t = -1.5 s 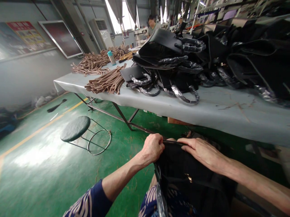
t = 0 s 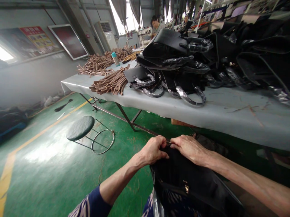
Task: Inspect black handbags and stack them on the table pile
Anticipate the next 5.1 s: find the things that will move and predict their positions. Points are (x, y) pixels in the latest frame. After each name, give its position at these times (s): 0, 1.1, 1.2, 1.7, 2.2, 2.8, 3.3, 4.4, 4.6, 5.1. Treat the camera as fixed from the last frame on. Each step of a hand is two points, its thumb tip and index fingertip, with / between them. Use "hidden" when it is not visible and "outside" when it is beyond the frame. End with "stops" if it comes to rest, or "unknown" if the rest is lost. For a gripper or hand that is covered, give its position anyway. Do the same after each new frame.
black handbag with wrapped handles: (190, 184) (190, 184) (189, 184) (185, 173) (189, 147) (179, 153) (202, 188) (206, 191) (205, 190) (205, 188)
left hand: (168, 157)/(164, 149) (162, 144)/(166, 145) (162, 145)/(166, 145) (160, 145)/(162, 143) (169, 149)/(164, 133) (158, 133)/(164, 133) (174, 162)/(179, 151) (201, 159)/(198, 159) (199, 157)/(204, 156) (197, 159)/(203, 159)
right hand: (172, 146)/(173, 150) (169, 144)/(173, 150) (168, 144)/(173, 150) (165, 145)/(163, 147) (184, 121)/(183, 125) (209, 133)/(207, 141) unknown

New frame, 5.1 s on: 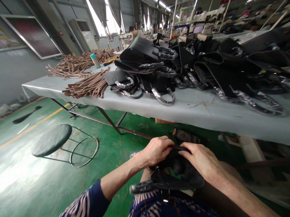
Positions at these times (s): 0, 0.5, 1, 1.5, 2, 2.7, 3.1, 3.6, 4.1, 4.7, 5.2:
black handbag with wrapped handles: (177, 172) (175, 167) (176, 173) (176, 177) (177, 174) (174, 174) (174, 173) (173, 174) (170, 169) (168, 171) (167, 169)
left hand: (170, 149)/(175, 148) (159, 158)/(160, 152) (156, 160)/(156, 158) (157, 158)/(156, 160) (158, 155)/(154, 162) (158, 154)/(154, 161) (159, 155)/(155, 161) (158, 153)/(156, 160) (163, 152)/(162, 154) (168, 157)/(166, 152) (165, 154)/(164, 150)
right hand: (181, 151)/(180, 152) (182, 150)/(184, 156) (181, 156)/(176, 159) (182, 159)/(183, 166) (173, 155)/(170, 158) (168, 151)/(169, 159) (167, 151)/(170, 159) (167, 151)/(170, 157) (176, 157)/(168, 145) (172, 151)/(170, 152) (170, 149)/(170, 151)

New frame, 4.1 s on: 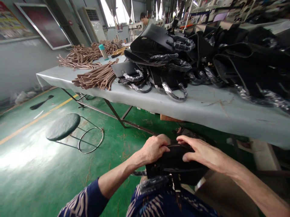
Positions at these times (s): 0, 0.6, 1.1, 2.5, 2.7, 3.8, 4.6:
black handbag with wrapped handles: (176, 168) (174, 169) (173, 167) (170, 168) (169, 169) (170, 168) (167, 166)
left hand: (169, 150)/(168, 152) (175, 155)/(172, 150) (172, 152)/(170, 148) (171, 152)/(169, 147) (168, 150)/(169, 147) (169, 149)/(169, 149) (166, 145)/(166, 146)
right hand: (183, 157)/(175, 144) (179, 149)/(176, 150) (177, 147)/(176, 150) (177, 146)/(176, 149) (176, 148)/(176, 154) (175, 144)/(171, 145) (180, 147)/(176, 136)

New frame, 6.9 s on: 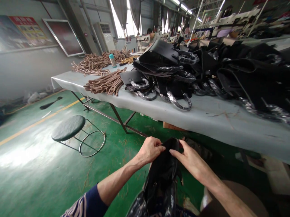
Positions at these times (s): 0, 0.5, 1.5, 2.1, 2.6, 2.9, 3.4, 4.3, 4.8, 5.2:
black handbag with wrapped handles: (162, 178) (166, 179) (168, 172) (172, 162) (175, 153) (177, 164) (177, 181) (170, 158) (171, 155) (185, 164)
left hand: (164, 149)/(157, 152) (166, 152)/(162, 157) (161, 144)/(163, 140) unknown
right hand: (171, 150)/(173, 143) (176, 141)/(180, 150) (175, 152)/(174, 146) unknown

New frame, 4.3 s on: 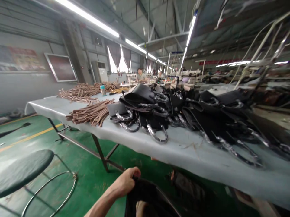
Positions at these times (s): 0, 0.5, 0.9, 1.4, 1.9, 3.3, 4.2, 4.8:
black handbag with wrapped handles: (152, 202) (153, 197) (165, 207) outside outside outside outside outside
left hand: (133, 184)/(142, 179) (130, 197)/(140, 181) (151, 199)/(154, 187) (153, 199)/(153, 193) (156, 189)/(154, 192) (140, 191)/(137, 189) (139, 183)/(136, 187) (141, 183)/(137, 186)

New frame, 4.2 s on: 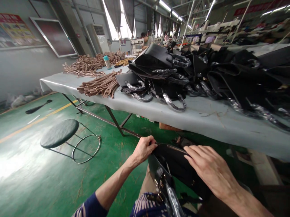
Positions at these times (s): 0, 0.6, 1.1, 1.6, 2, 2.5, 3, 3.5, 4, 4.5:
black handbag with wrapped handles: (179, 175) (176, 174) (177, 173) (176, 174) (173, 175) (175, 179) (197, 171) (207, 174) (186, 178) (177, 177)
left hand: (156, 145)/(153, 148) (157, 145)/(154, 148) (157, 145)/(154, 147) (158, 146)/(155, 148) (156, 146)/(153, 148) (158, 145)/(156, 147) (190, 187)/(160, 148) (182, 172)/(168, 145) (144, 167)/(155, 157) (152, 161)/(153, 159)
right hand: (189, 155)/(184, 150) (179, 151)/(178, 149) (176, 147)/(181, 153) (170, 145)/(172, 150) (166, 145)/(166, 148) (164, 145)/(163, 148) (181, 138)/(176, 139) (191, 138)/(186, 138) (186, 149)/(190, 154) (179, 154)/(182, 157)

